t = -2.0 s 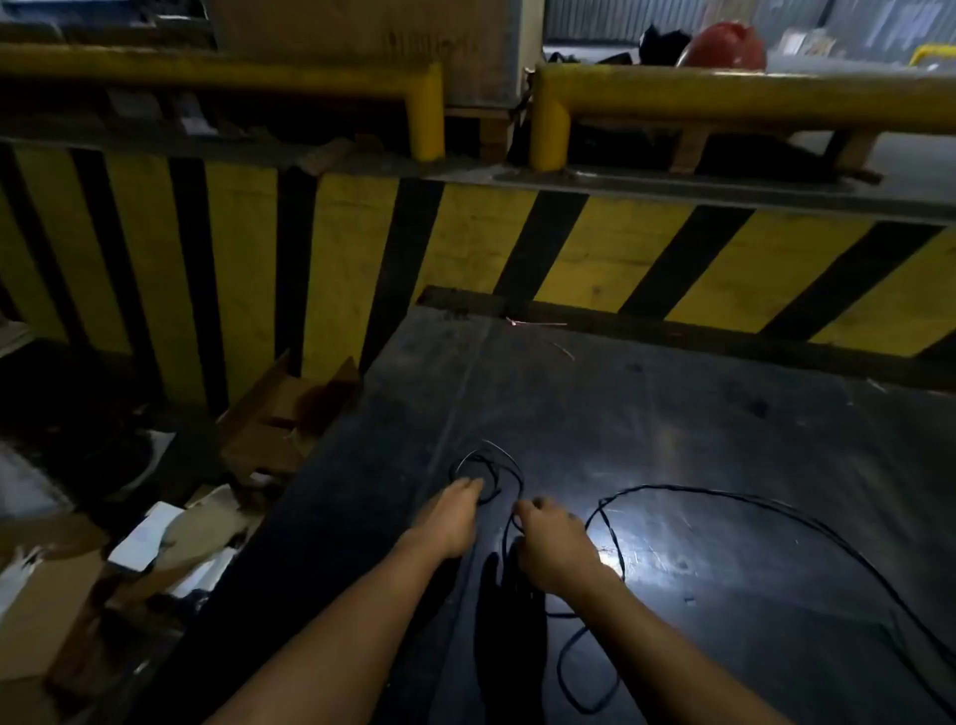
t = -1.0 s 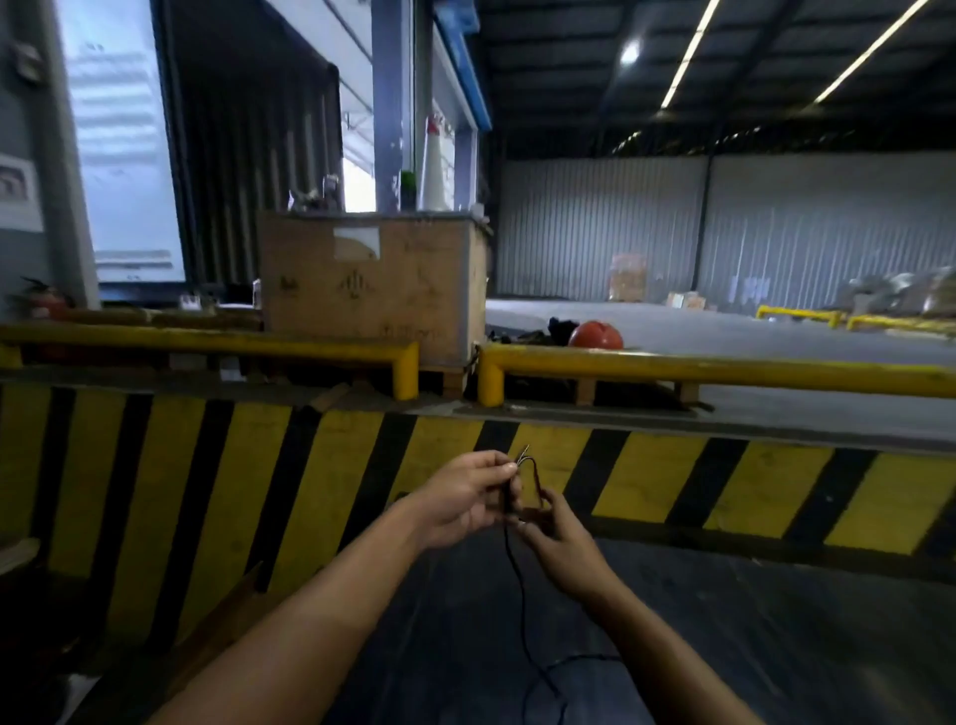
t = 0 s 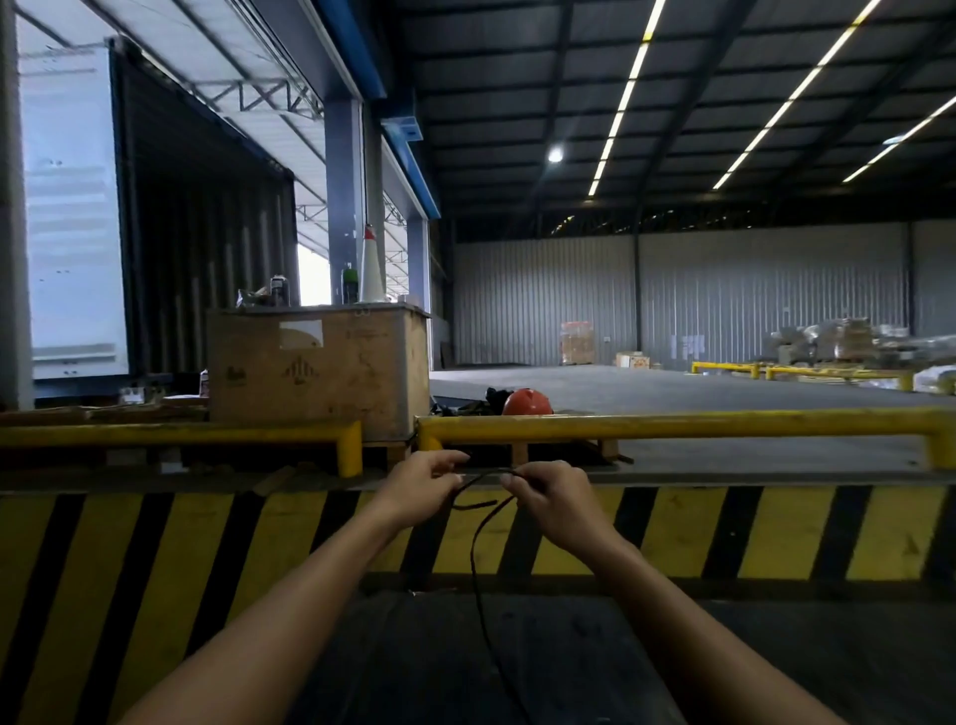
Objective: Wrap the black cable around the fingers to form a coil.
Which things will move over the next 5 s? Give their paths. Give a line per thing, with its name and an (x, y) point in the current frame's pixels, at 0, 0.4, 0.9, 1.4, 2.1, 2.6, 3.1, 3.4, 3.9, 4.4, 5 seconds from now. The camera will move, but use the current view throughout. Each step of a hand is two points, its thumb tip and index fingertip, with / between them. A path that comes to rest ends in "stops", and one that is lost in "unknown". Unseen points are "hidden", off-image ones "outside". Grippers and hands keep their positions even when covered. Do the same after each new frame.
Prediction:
black cable: (481, 516) (503, 513) (458, 524) (503, 547) (493, 540) (481, 511) (508, 582) (506, 481) (507, 619) (480, 496) (527, 589)
left hand: (461, 471)/(471, 456) (489, 468)/(471, 519) (453, 409)/(463, 426) (512, 492)/(549, 509) (481, 535)/(503, 541) (485, 438)/(512, 428) (532, 540)/(569, 559) (493, 433)/(523, 419) (530, 586)/(559, 615) (479, 447)/(501, 438) (541, 541)/(581, 560)
right hand: (502, 474)/(502, 493) (509, 464)/(506, 486) (482, 552)/(484, 576) (534, 513)/(527, 528) (545, 490)/(550, 500) (489, 646)/(506, 683) (580, 504)/(586, 521) (499, 644)/(507, 671) (596, 521)/(594, 531) (509, 646)/(519, 665) (588, 502)/(587, 514)

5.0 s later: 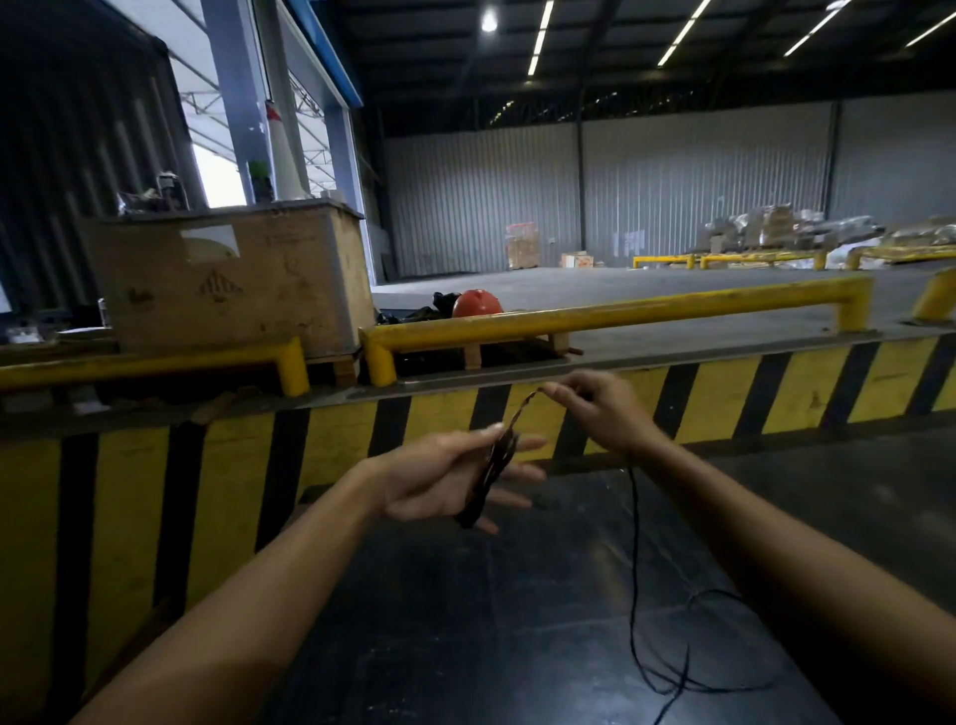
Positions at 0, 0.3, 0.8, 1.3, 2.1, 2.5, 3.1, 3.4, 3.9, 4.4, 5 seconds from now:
black cable: (488, 475) (491, 401) (489, 502) (481, 416) (520, 391) (522, 465) (492, 417) (504, 516) (488, 492) (483, 591) (558, 587)
left hand: (500, 427)/(543, 441) (489, 356)/(519, 346) (509, 456)/(539, 467) (480, 370)/(507, 361) (509, 341)/(547, 329) (542, 416)/(579, 432) (497, 373)/(525, 379) (531, 472)/(554, 502) (496, 447)/(532, 437) (492, 524)/(532, 603) (525, 498)/(554, 551)
right hand: (547, 385)/(545, 397) (468, 575)/(482, 594) (574, 365)/(573, 367) (509, 521)/(514, 533) (522, 502)/(524, 519) (571, 377)/(583, 384) (519, 518)/(522, 542) (577, 435)/(581, 440) (472, 626)/(479, 616) (563, 474)/(543, 496) (577, 569)/(561, 536)

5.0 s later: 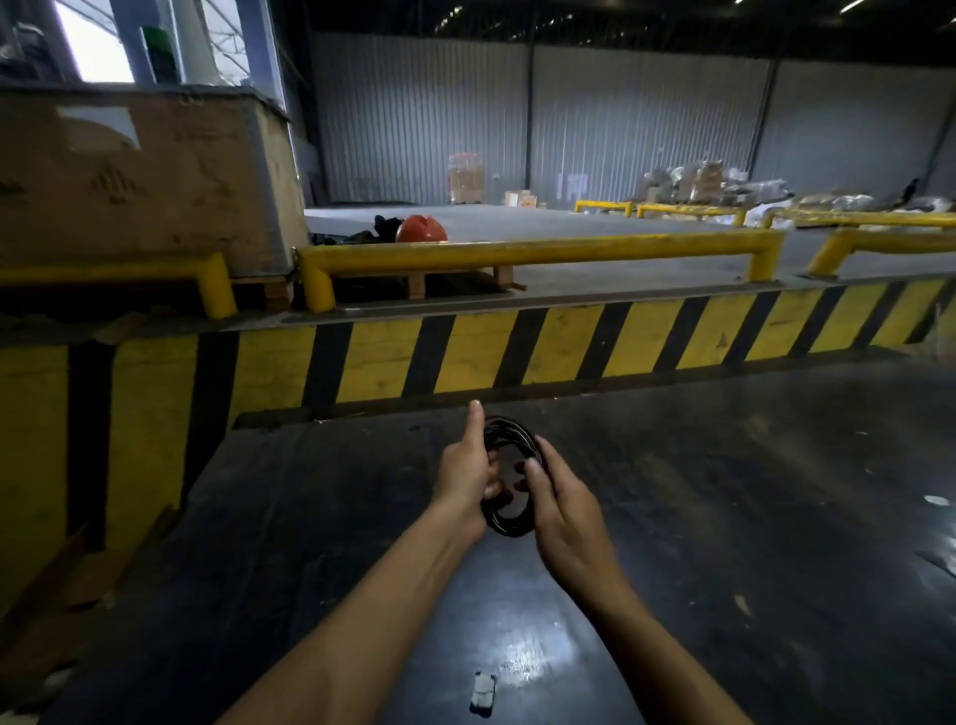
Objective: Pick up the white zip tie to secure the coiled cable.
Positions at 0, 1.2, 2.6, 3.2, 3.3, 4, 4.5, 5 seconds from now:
black cable: (509, 477) (411, 700) (464, 497) (471, 490) (471, 479) (499, 451) (497, 460) (494, 475)
white and black cable tie: (482, 692) (482, 692) (502, 421) (536, 383) (539, 379) (518, 390) (506, 409) (498, 429)
left hand: (482, 402)/(506, 447) (408, 624)/(405, 653) (493, 429)/(500, 438) (493, 422)/(497, 431) (490, 411)/(493, 412) (490, 376)/(500, 392) (485, 391)/(499, 393) (475, 407)/(489, 417)
right hand: (528, 461)/(514, 434) (488, 661)/(486, 637) (506, 434)/(497, 410) (551, 375)/(544, 384) (550, 373)/(545, 378) (527, 389)/(521, 401) (499, 447)/(504, 405) (501, 430)/(498, 431)

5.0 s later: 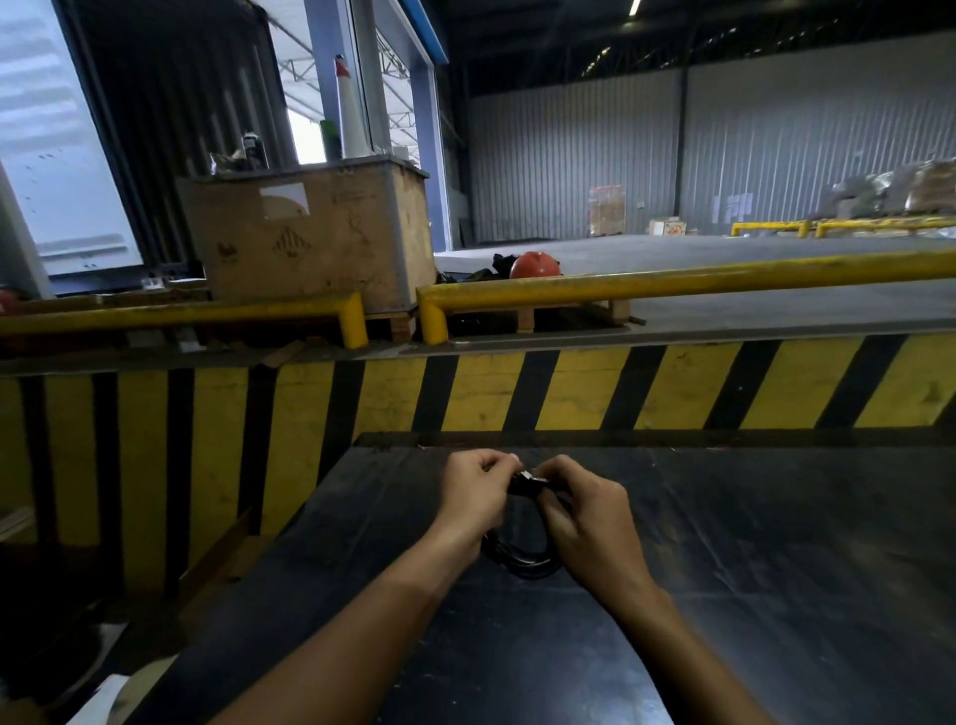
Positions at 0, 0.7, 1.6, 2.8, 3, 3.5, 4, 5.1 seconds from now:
black cable: (523, 535) (554, 519) outside (528, 476) (532, 470) (518, 493) (544, 502) (566, 476)
white and black cable tie: (526, 483) (576, 467) outside (569, 480) (573, 471) (555, 499) hidden (597, 506)
white and black cable tie: hidden hidden outside (546, 433) (539, 430) (533, 454) (573, 440) (587, 457)
left hand: (513, 454)/(527, 468) (565, 507)/(566, 506) outside (536, 416)/(551, 427) (535, 409)/(546, 418) (526, 439)/(543, 446) (547, 413)/(566, 440) (557, 458)/(565, 445)
right hand: (534, 484)/(529, 485) (572, 467)/(571, 459) outside (550, 432)/(545, 423) (546, 419)/(548, 420) (545, 450)/(540, 449) (556, 469)/(553, 437) (583, 459)/(575, 454)

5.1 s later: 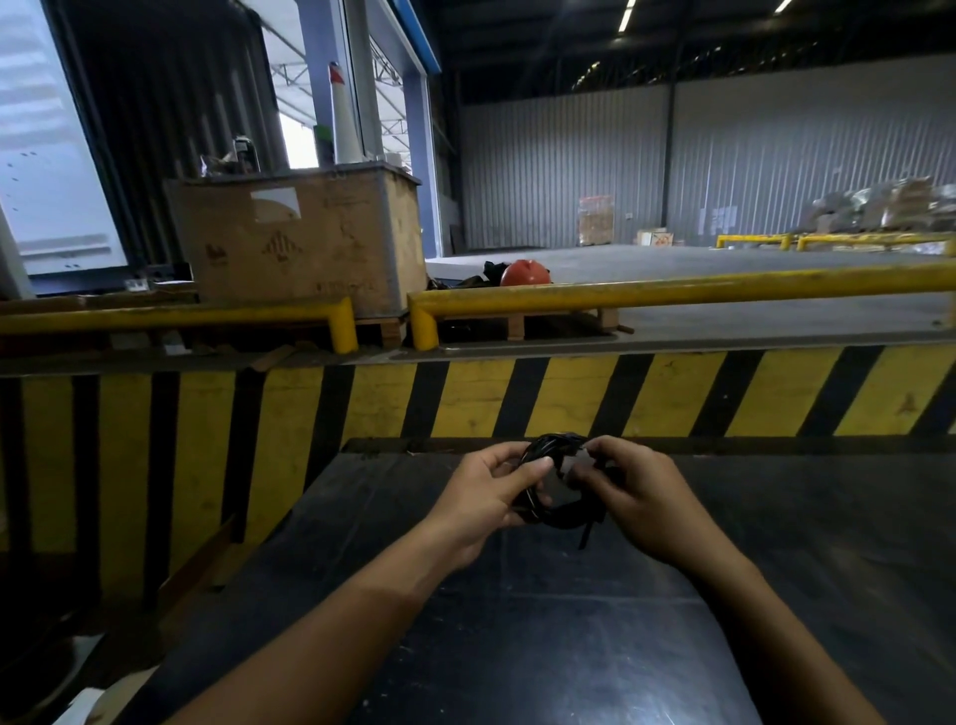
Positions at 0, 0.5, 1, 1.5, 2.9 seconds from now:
black cable: (557, 481) (563, 494) (554, 556) (555, 592) (527, 724)
white and black cable tie: (587, 511) (594, 528) (576, 602) (557, 636) (503, 718)
white and black cable tie: (578, 463) (562, 455) (564, 511) (580, 554) (562, 724)
left hand: (548, 464)/(556, 451) (555, 470)/(557, 436) (547, 530)/(563, 493) (536, 625)/(548, 560) (519, 720)/(505, 704)
right hand: (574, 465)/(566, 460) (577, 474)/(570, 455) (567, 503)/(566, 506) (583, 550)/(594, 525) outside/(574, 717)

